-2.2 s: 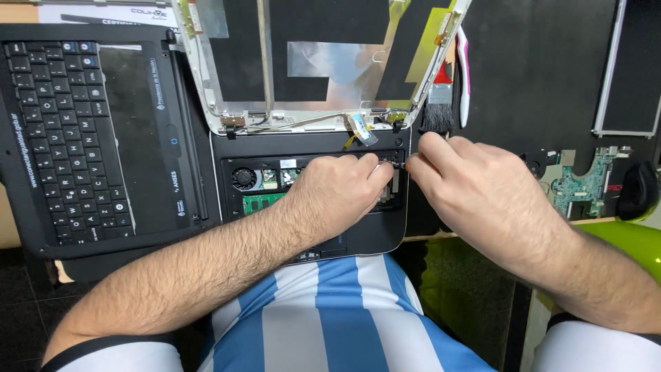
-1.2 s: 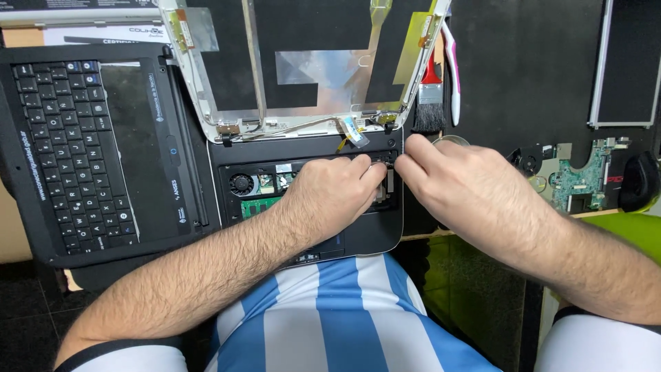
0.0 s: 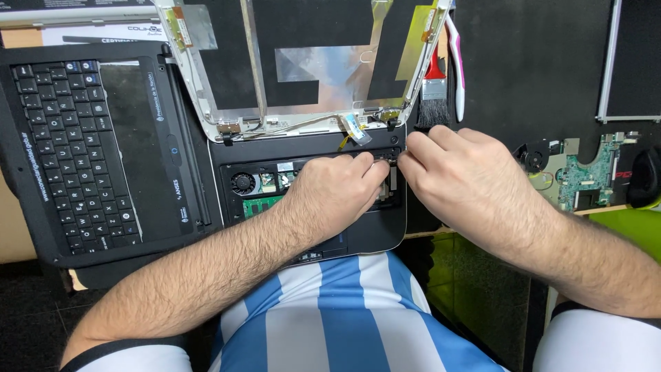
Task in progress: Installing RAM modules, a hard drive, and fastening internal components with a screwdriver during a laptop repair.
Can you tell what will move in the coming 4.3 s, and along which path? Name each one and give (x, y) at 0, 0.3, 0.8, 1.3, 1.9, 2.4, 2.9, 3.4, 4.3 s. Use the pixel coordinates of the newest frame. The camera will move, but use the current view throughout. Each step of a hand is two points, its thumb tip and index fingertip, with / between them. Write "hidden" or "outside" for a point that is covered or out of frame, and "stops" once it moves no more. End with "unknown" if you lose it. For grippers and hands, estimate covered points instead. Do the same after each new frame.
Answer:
orange and red screwdriver: hidden hidden hidden hidden (426, 217) (422, 226) (394, 186) (363, 185) (350, 183)
left hand: (372, 174)/(367, 180) (374, 178)/(369, 178) (373, 176)/(371, 176) (356, 184)/(376, 156) (271, 224)/(275, 222) (281, 217)/(279, 197) (337, 224)/(322, 193) (338, 219)/(321, 187) (337, 217)/(321, 187)
right hand: (425, 152)/(430, 181) (444, 163)/(429, 171) (444, 163)/(425, 169) (416, 166)/(422, 166) (409, 213)/(420, 209) (410, 219)/(421, 218) (366, 184)/(374, 179) (350, 186)/(342, 183) (341, 181)/(342, 178)

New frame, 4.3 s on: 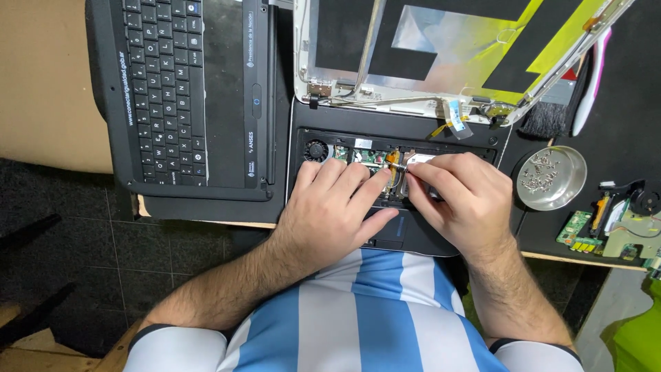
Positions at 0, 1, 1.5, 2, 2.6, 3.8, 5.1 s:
orange and red screwdriver: (418, 175) (413, 164) (408, 160) (413, 158) (457, 169) (447, 173) (457, 167)
left hand: (396, 208)/(388, 172) (396, 210)/(389, 173) (394, 210)/(389, 173) (398, 211)/(394, 165) (399, 210)/(394, 164) (399, 209)/(390, 162) (398, 209)/(391, 159)
right hand: (408, 170)/(411, 167) (419, 164)/(417, 163) (415, 160)/(414, 159) (419, 162)/(417, 157) (436, 172)/(472, 155) (425, 169)/(446, 166) (430, 163)/(487, 154)

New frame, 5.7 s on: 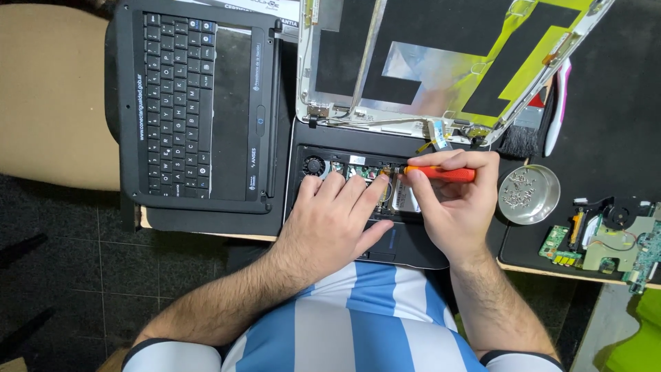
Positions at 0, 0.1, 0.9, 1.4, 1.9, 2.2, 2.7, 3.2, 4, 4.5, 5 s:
orange and red screwdriver: (436, 173) (436, 172) (436, 173) (440, 175) (495, 225) (505, 248) (502, 259) (592, 222) (578, 206) (599, 210) (565, 223)
left hand: (390, 221)/(382, 175) (389, 222)/(380, 177) (390, 222)/(373, 180) (389, 222)/(375, 179) (317, 208)/(314, 202) (294, 225)/(292, 236) (360, 209)/(338, 175) (355, 206)/(338, 180) (356, 205)/(339, 181) (355, 205)/(339, 181) (362, 211)/(345, 177)
right hand: (411, 173)/(449, 166) (412, 173)/(450, 166) (412, 172)/(450, 167) (412, 172)/(455, 165) (484, 220)/(577, 200) (494, 245)/(523, 215) (491, 257)/(532, 232) (581, 216)/(637, 221) (567, 201)/(617, 201) (587, 205)/(638, 206) (560, 218)/(612, 206)

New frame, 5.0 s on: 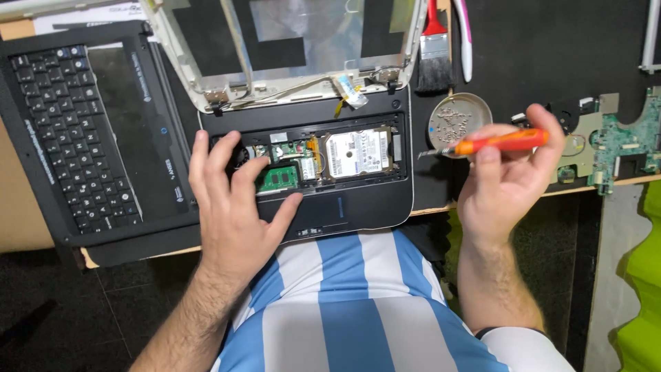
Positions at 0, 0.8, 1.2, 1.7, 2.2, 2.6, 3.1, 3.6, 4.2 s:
orange and red screwdriver: (494, 144) (457, 172) (456, 174) (474, 170) (546, 157) (526, 147) (521, 147) (514, 142) (540, 126)
left hand: (297, 191)/(264, 161) (390, 206)/(382, 186) (402, 206)/(396, 178) (386, 205)/(377, 180) (327, 187)/(318, 186) (325, 187)/(311, 189) stops
right hand: (488, 140)/(531, 112) (450, 174)/(488, 151) (446, 175)/(484, 153) (466, 172)/(522, 148) (537, 157)/(591, 146) (512, 146)/(565, 137) (507, 148)/(559, 136) (501, 143)/(547, 131) (532, 127)/(582, 113)

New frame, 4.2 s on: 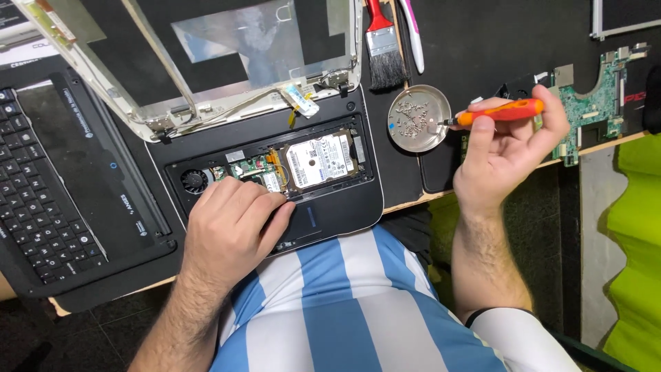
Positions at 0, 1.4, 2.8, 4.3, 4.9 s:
orange and red screwdriver: (496, 113) (391, 101) (492, 135) (465, 134) (452, 140)
left hand: (290, 199)/(277, 204) (351, 186)/(335, 140) (257, 209)/(252, 211) (253, 203)/(249, 210) (254, 202)/(249, 209)
right hand: (489, 114)/(532, 96) (379, 108)/(418, 79) (484, 135)/(534, 124) (450, 135)/(496, 120) (439, 142)/(483, 128)

